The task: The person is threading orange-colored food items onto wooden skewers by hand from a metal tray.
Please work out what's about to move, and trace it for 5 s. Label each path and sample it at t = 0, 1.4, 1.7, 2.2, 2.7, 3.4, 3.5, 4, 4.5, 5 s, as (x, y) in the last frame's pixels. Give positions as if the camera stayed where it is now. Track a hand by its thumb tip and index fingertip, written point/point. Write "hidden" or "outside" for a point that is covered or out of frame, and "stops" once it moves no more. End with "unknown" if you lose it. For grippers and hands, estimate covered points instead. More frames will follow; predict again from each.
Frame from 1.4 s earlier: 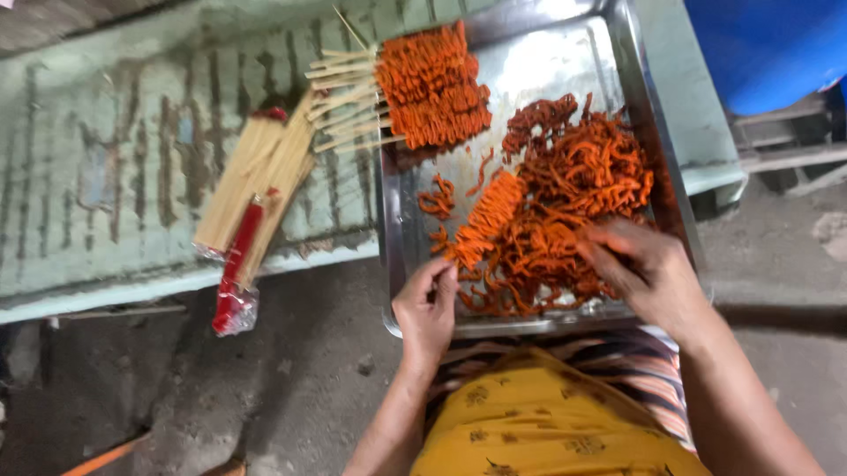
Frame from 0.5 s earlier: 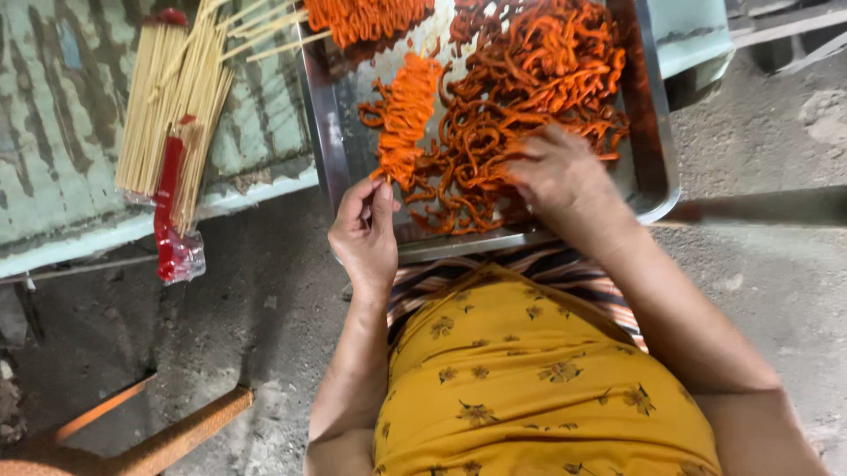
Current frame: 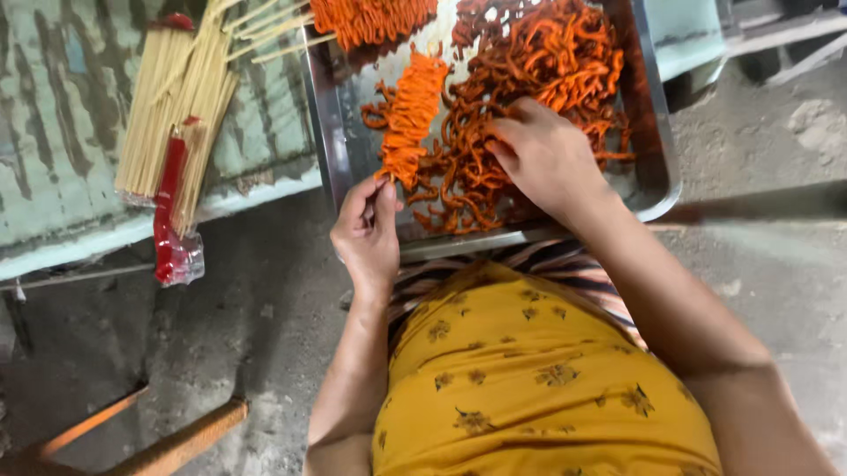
wooden skewer full of orange food: (412, 116) (400, 119) (418, 122) (438, 133) (455, 140) (490, 164) (492, 163) (487, 168) stops
orange food strand: hidden hidden hidden (544, 185) (541, 153) (553, 120) (553, 119) (549, 117) (551, 122) (552, 130)
left hand: (389, 186)/(385, 176) (383, 196)/(378, 185) (396, 197)/(391, 187) (412, 202)/(406, 188) (415, 208)/(412, 193) (427, 223)/(420, 211) (427, 222)/(420, 210) (424, 229)/(422, 215) stops
right hand: (493, 144)/(494, 128) (567, 134)/(577, 115) (490, 200)/(513, 189) (550, 189)/(550, 177) (567, 136)/(568, 117) (571, 112)/(570, 100) (572, 111)/(568, 98) (574, 111)/(566, 96) (573, 116)/(568, 103) (568, 124)/(565, 102)

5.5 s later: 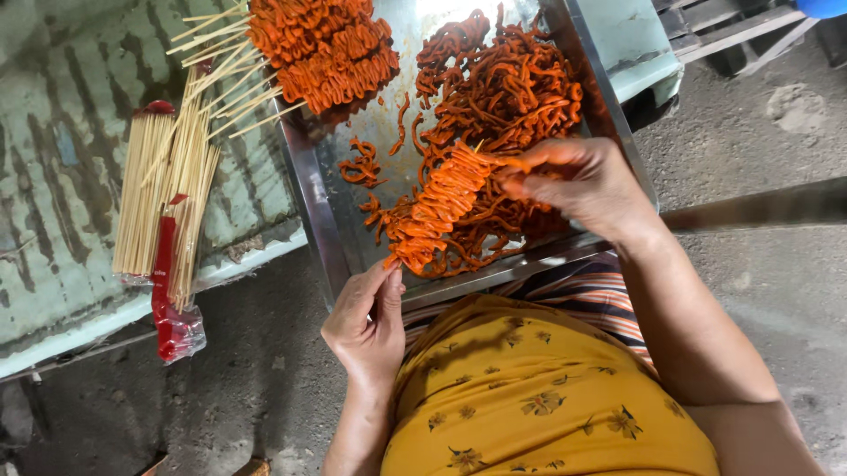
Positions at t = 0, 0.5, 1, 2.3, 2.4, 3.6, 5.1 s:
wooden skewer full of orange food: (441, 208) (460, 210) (462, 209) (459, 207) (461, 210) (454, 193) (472, 200)
orange food strand: (510, 165) (513, 159) (511, 159) (503, 158) (505, 164) (491, 153) (507, 152)
left hand: (397, 275)/(388, 259) (406, 274)/(401, 261) (406, 275)/(399, 265) (406, 278)/(397, 264) (407, 277)/(399, 265) (406, 259)/(399, 247) (421, 263)/(416, 250)
right hand: (526, 182)/(515, 164) (532, 149)/(529, 139) (531, 152)/(527, 141) (524, 170)/(519, 152) (528, 166)/(522, 153) (509, 170)/(499, 160) (540, 171)/(537, 189)

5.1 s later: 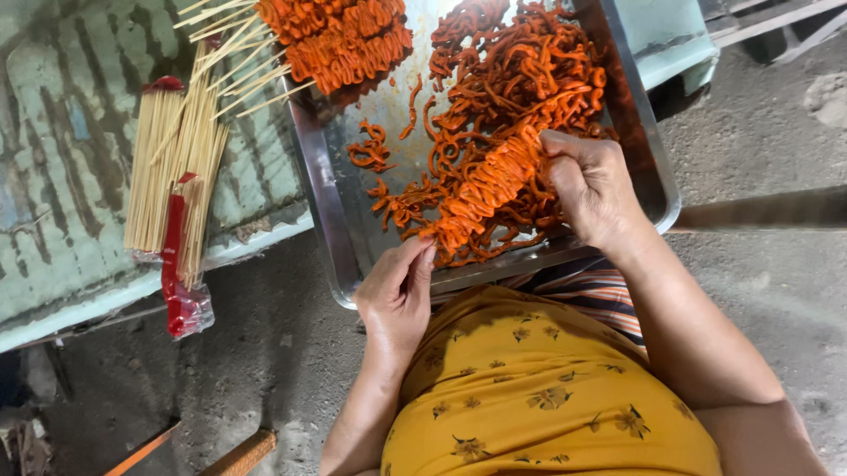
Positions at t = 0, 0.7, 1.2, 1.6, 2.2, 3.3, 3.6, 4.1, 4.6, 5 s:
wooden skewer full of orange food: (488, 188) (349, 63) (363, 61) stops
thin wooden skewer: hidden hidden hidden hidden hidden hidden hidden hidden (197, 152) (198, 87)
orange food strand: (528, 139) (392, 38) (406, 40) stops
left hand: (432, 250)/(428, 236) (290, 113)/(285, 109) (328, 187)/(333, 181) (427, 305)/(439, 302) (504, 392)/(521, 392) (289, 281)/(299, 268) (210, 179)/(212, 176) (231, 160)/(233, 158) (217, 146)/(197, 138) (200, 108)/(198, 98)
right hand: (561, 160)/(557, 180) (517, 209)/(517, 200) (540, 215)/(519, 180) (559, 208)/(539, 179) (568, 188)/(550, 163) (579, 180)/(560, 155) (563, 173)/(542, 160) (554, 196)/(531, 166) (563, 206)/(538, 181) (551, 218)/(533, 198)

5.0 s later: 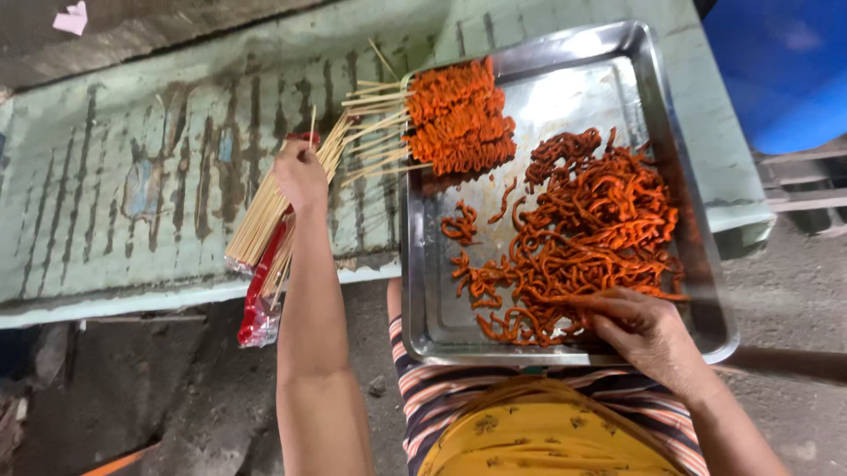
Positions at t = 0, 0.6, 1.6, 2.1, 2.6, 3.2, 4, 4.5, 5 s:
thin wooden skewer: (312, 135) (350, 179) (508, 309) (500, 307) (501, 305) (494, 307) (511, 301) (502, 283) (521, 293)
orange food strand: (569, 301) (600, 282) (584, 265) (585, 264) (582, 267) (573, 271) (586, 268) (585, 251) (588, 261)
left hand: (307, 150)/(308, 143) (353, 186)/(363, 200) (518, 308)/(532, 283) (511, 311)/(526, 284) (512, 312)/(530, 281) (508, 316)/(527, 282) (517, 305)/(521, 287) (491, 291)/(496, 275) (511, 303)/(517, 286)
right hand: (594, 319)/(580, 298) (604, 291)/(596, 286) (599, 252)/(589, 241) (600, 250)/(586, 237) (597, 254)/(589, 241) (587, 265)/(583, 251) (593, 259)/(589, 243) (638, 267)/(642, 258) (616, 256)/(617, 243)

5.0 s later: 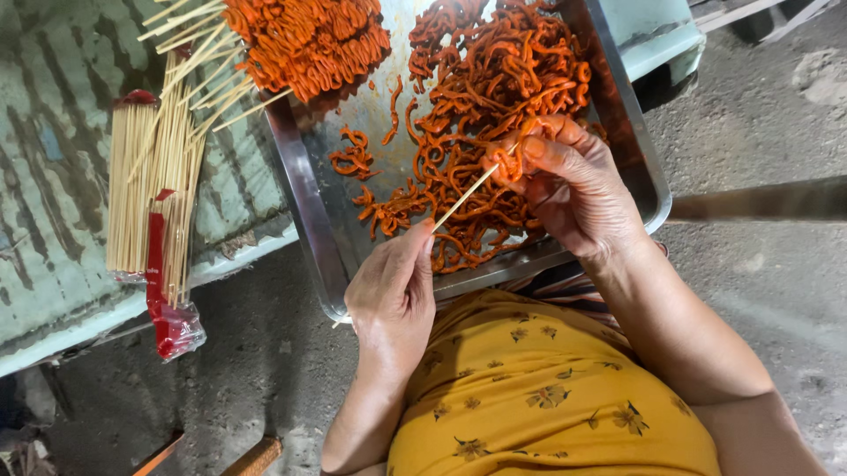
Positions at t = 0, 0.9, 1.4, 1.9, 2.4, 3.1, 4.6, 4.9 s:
thin wooden skewer: (434, 227) (422, 225) (426, 232) (433, 239) (433, 231) (429, 235) (474, 189) (456, 175)
orange food strand: (507, 161) (499, 152) (505, 157) (499, 164) (494, 155) (496, 158) (463, 185) (420, 222)
left hand: (428, 242)/(424, 223) (421, 241)/(416, 221) (428, 242)/(424, 220) (437, 247)/(431, 225) (434, 241)/(428, 221) (436, 242)/(429, 221) (434, 250)/(429, 232) (405, 257)/(399, 246)
right hand: (537, 145)/(536, 127) (558, 132)/(538, 132) (537, 146)/(532, 131) (524, 154)/(521, 139) (542, 142)/(523, 144) (531, 152)/(525, 132) (490, 171)/(477, 164) (430, 221)/(416, 208)

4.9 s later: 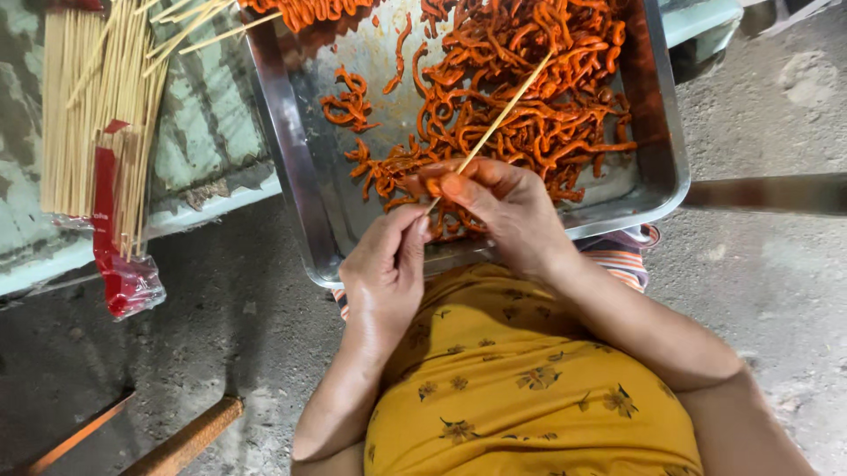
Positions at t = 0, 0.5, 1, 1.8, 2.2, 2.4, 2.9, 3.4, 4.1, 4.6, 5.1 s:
thin wooden skewer: (486, 136) (282, 116) (301, 88) (300, 69) (294, 65) (289, 56) (246, 37) (222, 3) outside (303, 6) (365, 26)
metal tray: (463, 82) (478, 68) (456, 51) (429, 25) (423, 29) stops
orange food strand: (441, 185) (296, 184) (307, 159) (305, 143) (298, 140) (293, 130) (262, 88) (230, 33) (295, 33) (303, 54) (346, 71)
orange food strand: hidden hidden hidden hidden hidden hidden hidden hidden (513, 77) (519, 47) (504, 31)
left hand: (421, 221)/(416, 209) (300, 215)/(293, 206) (306, 193)/(302, 186) (304, 174)/(299, 166) (296, 171)/(290, 161) (293, 167)/(289, 159) (268, 129)/(270, 123) (241, 88)/(246, 84) (288, 85)/(292, 82) (296, 105)/(300, 98) (322, 116)/(322, 107)
right hand: (452, 185)/(437, 170) (534, 165)/(539, 150) (542, 136)/(543, 121) (542, 105)/(546, 87) (525, 63)/(528, 39) (491, 132)/(505, 57) (458, 99)/(450, 64) (573, 32)/(570, 18) (525, 94)/(532, 82) (499, 43)/(495, 42) (518, 51)/outside

